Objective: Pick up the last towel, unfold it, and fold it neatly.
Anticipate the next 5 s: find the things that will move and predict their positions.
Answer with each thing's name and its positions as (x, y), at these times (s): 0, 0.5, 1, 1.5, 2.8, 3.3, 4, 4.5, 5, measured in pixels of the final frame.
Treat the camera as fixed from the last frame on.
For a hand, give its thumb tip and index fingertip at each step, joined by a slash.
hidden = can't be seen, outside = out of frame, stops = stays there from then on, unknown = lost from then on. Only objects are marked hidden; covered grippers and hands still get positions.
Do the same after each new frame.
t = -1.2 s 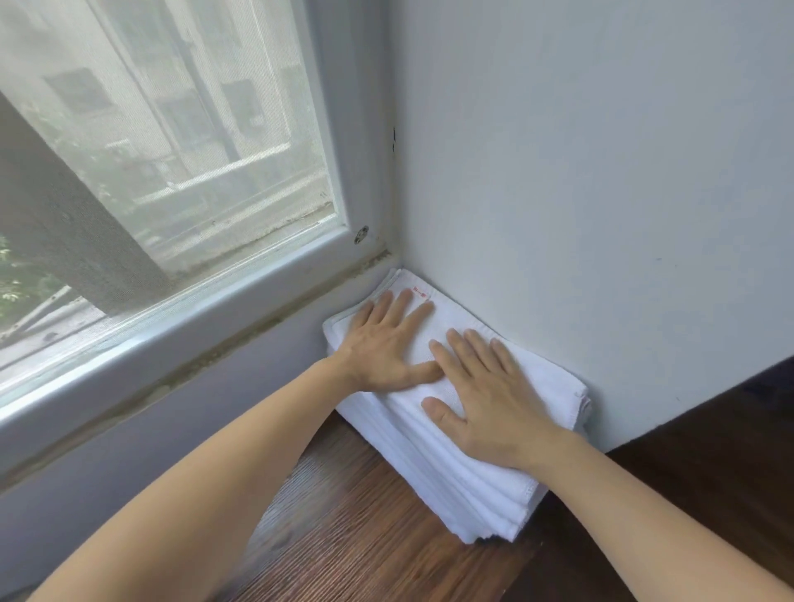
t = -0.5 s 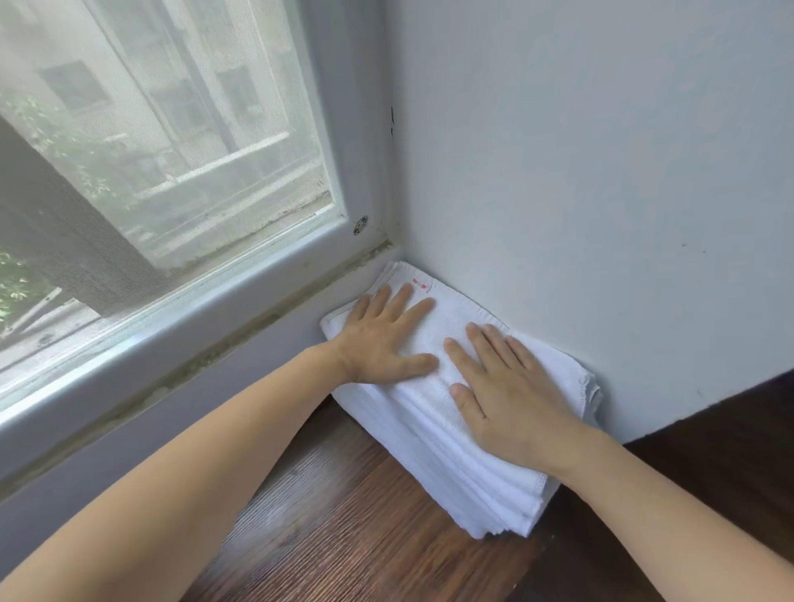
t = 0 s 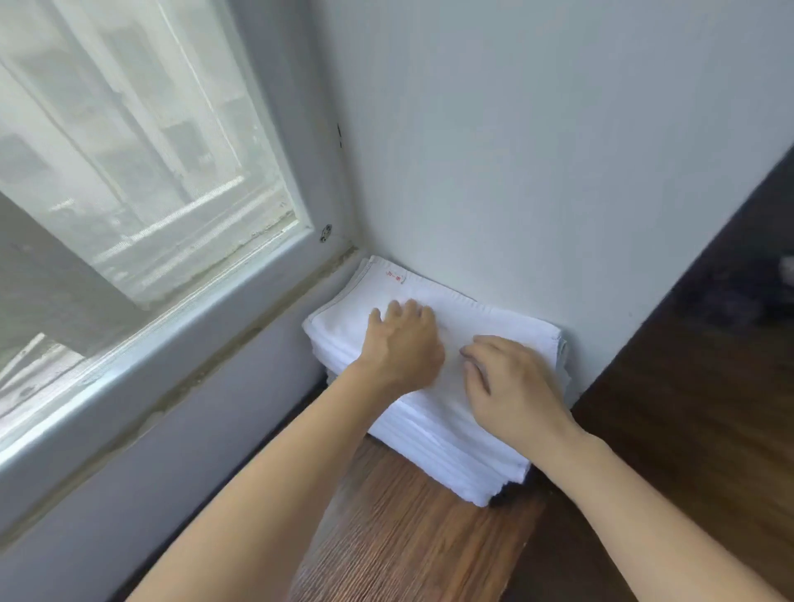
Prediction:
stack of folded white towels: (434, 372) (446, 376) (467, 380) (462, 380) (435, 382) (443, 370) (431, 379) (430, 385) (432, 374)
left hand: (435, 337)/(418, 328) (558, 420)/(518, 380) (515, 401)/(498, 361) (541, 409)/(522, 342) (449, 356)/(439, 327) (401, 421)/(370, 420) (401, 421)/(352, 429) (393, 422)/(347, 406) (403, 413)/(348, 417)
right hand: (474, 361)/(471, 364) (549, 460)/(551, 439) (547, 411)/(568, 383) (539, 412)/(540, 402) (561, 386)/(528, 393) (477, 520)/(470, 499) (351, 439)/(334, 410) (353, 436)/(330, 403) (365, 436)/(339, 403)

